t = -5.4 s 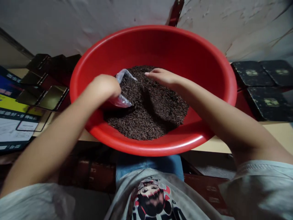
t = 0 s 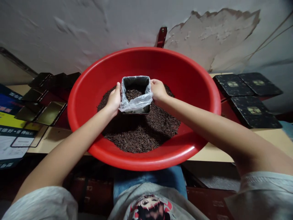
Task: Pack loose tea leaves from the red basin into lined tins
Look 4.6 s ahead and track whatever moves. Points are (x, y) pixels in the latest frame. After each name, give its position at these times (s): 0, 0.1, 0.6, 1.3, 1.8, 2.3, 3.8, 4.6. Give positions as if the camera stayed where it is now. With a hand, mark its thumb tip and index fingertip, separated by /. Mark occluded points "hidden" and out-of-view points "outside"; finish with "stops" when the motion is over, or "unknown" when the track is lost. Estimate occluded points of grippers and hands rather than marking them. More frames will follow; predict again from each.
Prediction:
red rectangular tea tin: (136, 96) (136, 97) (138, 103) (146, 105) (148, 105) (150, 104) (142, 91) (163, 106)
clear plastic liner bag: (136, 95) (136, 96) (138, 103) (145, 104) (147, 101) (150, 100) (142, 89) (163, 104)
left hand: (122, 82)/(126, 88) (122, 89)/(127, 94) (127, 114)/(126, 114) (122, 112)/(122, 113) (127, 107)/(127, 105) (137, 96)/(138, 93) (131, 122)/(127, 127) (126, 90)/(120, 87)
right hand: (146, 79)/(148, 86) (147, 81)/(149, 89) (150, 107)/(154, 106) (147, 126)/(143, 123) unknown

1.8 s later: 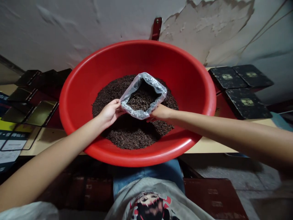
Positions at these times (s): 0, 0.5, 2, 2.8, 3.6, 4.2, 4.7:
red rectangular tea tin: (144, 100) (146, 99) (138, 86) (160, 100) (151, 96) (153, 98) (157, 100)
clear plastic liner bag: (144, 96) (146, 95) (138, 84) (159, 98) (149, 95) (151, 95) (156, 98)
left hand: (123, 103)/(122, 101) (132, 91)/(134, 88) (127, 119)/(124, 123) (121, 86)/(116, 83) (132, 95)/(121, 92) (138, 69)/(135, 73) (165, 68)/(161, 75)

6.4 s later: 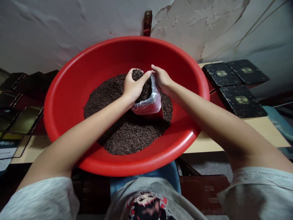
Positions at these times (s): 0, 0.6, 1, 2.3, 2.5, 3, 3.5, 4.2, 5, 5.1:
red rectangular tea tin: (148, 101) (151, 100) (151, 99) (130, 122) stops
clear plastic liner bag: (146, 98) (149, 94) (149, 94) (134, 97) (133, 95) (131, 95) (117, 96) (116, 96) (105, 113) (103, 111)
left hand: (151, 70)/(146, 73) (155, 103)/(152, 85) (153, 100)/(147, 83) (126, 98)/(124, 92) (121, 85)/(117, 70) (128, 123)/(126, 112) (77, 99)/(80, 72) (62, 84)/(82, 76) unknown
right hand: (148, 63)/(148, 77) (148, 73)/(151, 77) (149, 73)/(147, 76) (152, 79)/(152, 70) (148, 75)/(149, 68) (149, 55)/(138, 59) (134, 88)/(136, 75) (134, 68)/(139, 65) (125, 78)/(140, 53) (123, 76)/(145, 50)

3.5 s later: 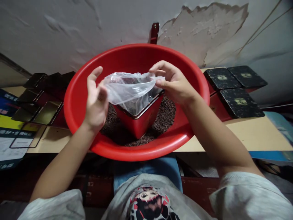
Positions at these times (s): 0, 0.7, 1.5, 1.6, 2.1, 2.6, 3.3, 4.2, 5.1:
red rectangular tea tin: (138, 114) (138, 114) (138, 114) (138, 114) (152, 117) (155, 116) (155, 114) (161, 116) (149, 118)
clear plastic liner bag: (133, 90) (133, 90) (134, 95) (134, 93) (151, 80) (161, 86) (159, 76) (170, 100) (148, 104)
left hand: (111, 88)/(108, 71) (107, 76)/(113, 73) (101, 100)/(104, 90) (99, 98)/(101, 89) (110, 61)/(113, 46) (163, 118)/(145, 85) (154, 117)/(145, 85) (183, 117)/(180, 98) (164, 119)/(152, 95)
right hand: (147, 85)/(147, 75) (147, 69)/(150, 67) (146, 74)/(155, 58) (147, 73)/(159, 56) (183, 15)/(207, 32) (181, 82)/(180, 79) (246, 12)/(226, 19) (182, 93)/(178, 75) (151, 138)/(157, 85)

